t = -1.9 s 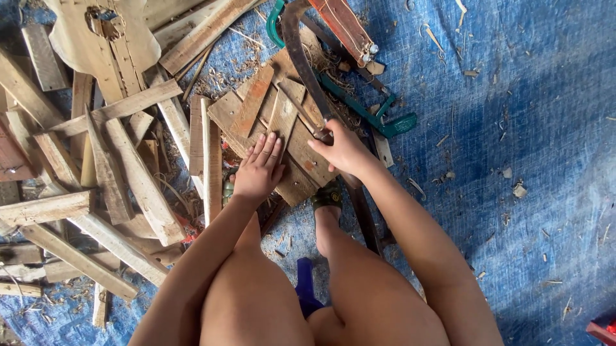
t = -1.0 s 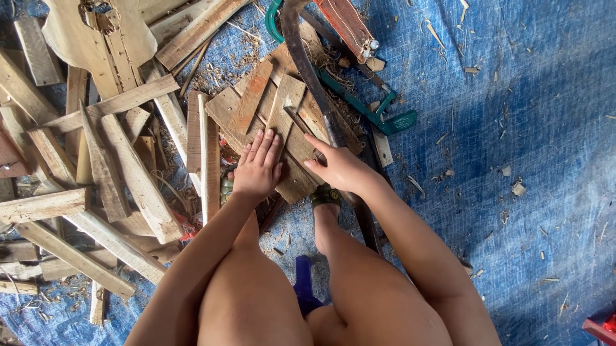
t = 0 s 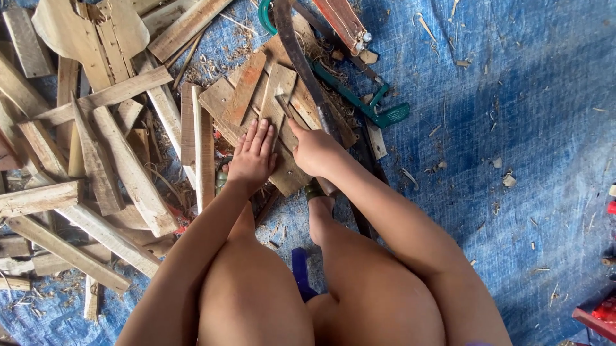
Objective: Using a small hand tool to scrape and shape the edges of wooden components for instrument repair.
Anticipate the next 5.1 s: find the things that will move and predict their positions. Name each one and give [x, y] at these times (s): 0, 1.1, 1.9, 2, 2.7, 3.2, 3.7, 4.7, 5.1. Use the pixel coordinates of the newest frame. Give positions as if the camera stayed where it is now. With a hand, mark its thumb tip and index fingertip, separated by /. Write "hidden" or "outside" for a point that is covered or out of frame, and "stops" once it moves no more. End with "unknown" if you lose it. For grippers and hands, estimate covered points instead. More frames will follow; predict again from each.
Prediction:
wood-handled chisel: [302, 139] [301, 150] [298, 151] [299, 153] [295, 143] [293, 139] [296, 133] [300, 145] [297, 144]
right hand: [296, 147]/[291, 122] [291, 159]/[286, 133] [289, 159]/[287, 132] [292, 161]/[290, 134] [287, 151]/[286, 126] [284, 145]/[284, 120] [299, 141]/[288, 111] [289, 152]/[290, 123] [290, 153]/[290, 123]

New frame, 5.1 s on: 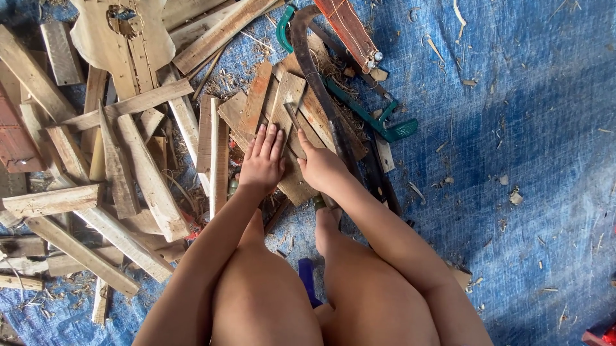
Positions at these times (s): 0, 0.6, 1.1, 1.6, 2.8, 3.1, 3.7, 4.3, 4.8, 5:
wood-handled chisel: [309, 151] [304, 147] [301, 147] [304, 153] [308, 152] [316, 157] [323, 151] [328, 130] [315, 118] [316, 127]
right hand: [302, 159]/[302, 131] [305, 158]/[299, 127] [300, 156]/[297, 126] [298, 158]/[301, 131] [298, 155]/[301, 130] [308, 161]/[309, 134] [316, 160]/[313, 136] [328, 141]/[315, 119] [319, 122]/[302, 111] [325, 132]/[309, 120]

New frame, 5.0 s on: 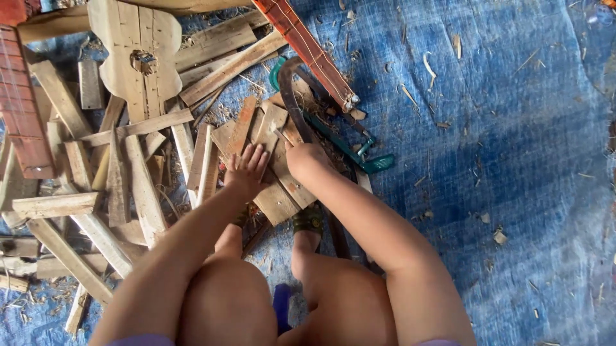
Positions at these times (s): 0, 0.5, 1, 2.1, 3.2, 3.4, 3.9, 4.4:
wood-handled chisel: [297, 154] [302, 173] [303, 170] [312, 168] [319, 156] [316, 155] [315, 158] [317, 162]
short pale wooden slat with carved notch: [267, 136] [260, 154] [260, 147] [272, 156] [276, 155] stops
orange-stained wooden slat: [242, 126] [242, 126] [233, 118] stops
left hand: [270, 185]/[267, 154] [259, 180]/[249, 159] [267, 161]/[256, 149] [283, 170]/[259, 147] [289, 174]/[265, 145] stops
right hand: [304, 158]/[292, 148] [304, 186]/[297, 169] [305, 184]/[296, 164] [310, 176]/[302, 160] [315, 161]/[307, 152] [319, 159]/[306, 151] [317, 157]/[304, 158] [320, 161]/[304, 151]

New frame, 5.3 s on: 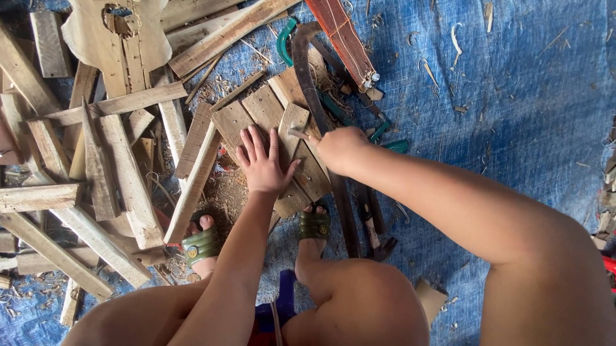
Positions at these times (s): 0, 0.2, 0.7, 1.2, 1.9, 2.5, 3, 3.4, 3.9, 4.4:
wood-handled chisel: [331, 149] [327, 164] [340, 143] [324, 169] [325, 151] [347, 148] [352, 144] [350, 138] [347, 154] [348, 157]
left hand: [301, 163]/[273, 128] [300, 163]/[272, 129] [301, 163]/[272, 128] [301, 163]/[272, 129] [297, 156]/[263, 128] [305, 166]/[288, 134] stops
right hand: [332, 149]/[326, 145] [314, 169]/[318, 162] [338, 142]/[317, 132] [309, 169]/[314, 154] [329, 160]/[308, 141] [357, 150]/[330, 139] [357, 143]/[334, 134] [349, 137]/[335, 133] [344, 158]/[336, 143] [356, 155]/[331, 140]

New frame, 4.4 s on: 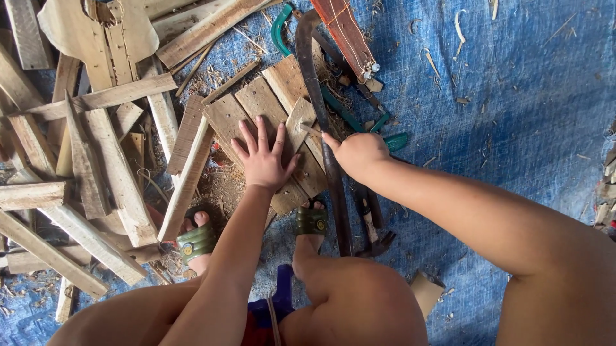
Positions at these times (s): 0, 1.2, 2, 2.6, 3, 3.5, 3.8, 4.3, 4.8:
wood-handled chisel: [345, 149] [338, 153] [346, 140] [336, 158] [346, 137] [342, 157] [324, 162] [332, 146] [329, 131]
short pale wooden slat with carved notch: [293, 134] [292, 132] [291, 134] [291, 133] [291, 133] [291, 132] [281, 126] stops
left hand: [299, 158]/[284, 124] [298, 157]/[283, 123] [297, 159]/[280, 124] [297, 158]/[270, 122] [298, 157]/[272, 121] [297, 157]/[271, 122] [293, 151]/[265, 120] stops
right hand: [353, 147]/[327, 132] [346, 161]/[324, 140] [346, 140]/[324, 126] [316, 159]/[320, 152] [340, 140]/[329, 127] [322, 146]/[325, 142] [312, 167]/[308, 144] [335, 153]/[318, 131] [333, 132]/[312, 120]

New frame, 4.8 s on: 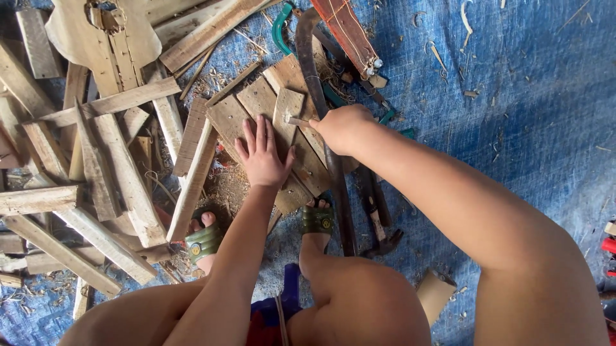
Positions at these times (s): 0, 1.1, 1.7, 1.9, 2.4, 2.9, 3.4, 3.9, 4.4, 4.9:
wood-handled chisel: [332, 130] [328, 135] [328, 148] [330, 148] [327, 140] [324, 158] [329, 147] [341, 171] [343, 171] [335, 172]
short pale wooden slat with carved notch: [284, 125] [284, 124] [285, 125] [285, 125] [285, 124] [284, 123] [285, 121] [281, 153] [279, 157] [278, 159]
right hand: [336, 131]/[315, 119] [333, 135]/[313, 120] [316, 150]/[312, 129] [310, 147]/[313, 132] [325, 143]/[311, 125] [307, 156]/[310, 135] [323, 156]/[314, 131] [336, 183]/[326, 159] [343, 180]/[331, 160] [342, 174]/[320, 158]

